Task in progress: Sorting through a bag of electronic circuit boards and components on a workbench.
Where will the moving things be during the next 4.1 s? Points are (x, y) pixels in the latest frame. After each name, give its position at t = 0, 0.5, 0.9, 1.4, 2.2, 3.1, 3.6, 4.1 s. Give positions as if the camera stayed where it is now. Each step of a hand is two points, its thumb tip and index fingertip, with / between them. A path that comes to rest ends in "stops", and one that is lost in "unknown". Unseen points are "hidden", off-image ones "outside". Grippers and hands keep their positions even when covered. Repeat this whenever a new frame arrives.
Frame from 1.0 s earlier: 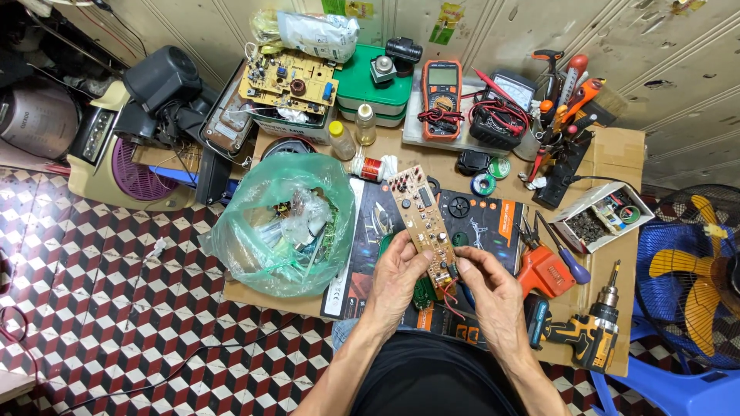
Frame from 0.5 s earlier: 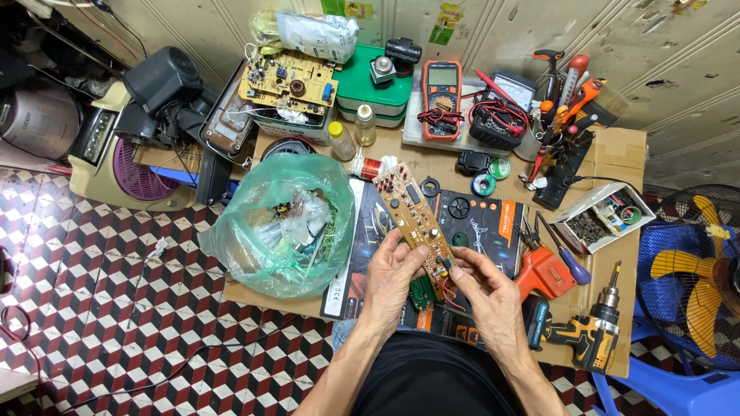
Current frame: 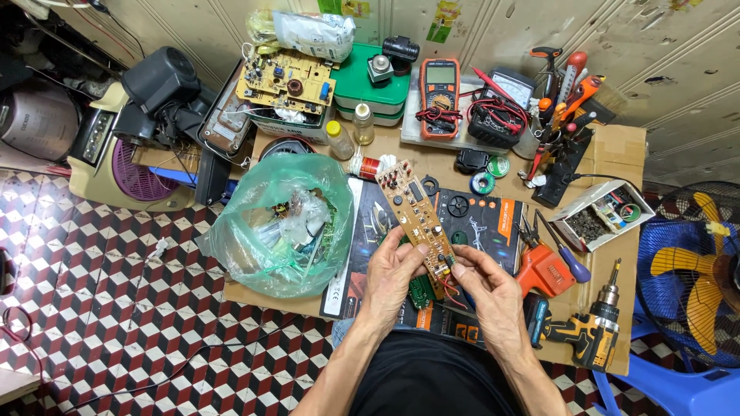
long brown circuit board with wires: (417, 224) (420, 223) (420, 223) (419, 224) (383, 275) (385, 268) (386, 261) (386, 258)
narrow tan circuit board with dark green back: hidden hidden hidden hidden (435, 263) (440, 258) (469, 256) (470, 255)
left hand: (423, 246)/(420, 222) (425, 249)/(418, 222) (426, 249)/(422, 222) (426, 248)/(418, 222) (375, 284)/(379, 279) (380, 278)/(371, 265) (407, 265)/(391, 256) (432, 274)/(396, 236)
right hand: (459, 269)/(457, 249) (459, 270)/(458, 249) (458, 270)/(457, 249) (455, 271)/(453, 250) (432, 289)/(454, 257) (449, 279)/(460, 263) (485, 267)/(481, 260) (487, 269)/(481, 263)

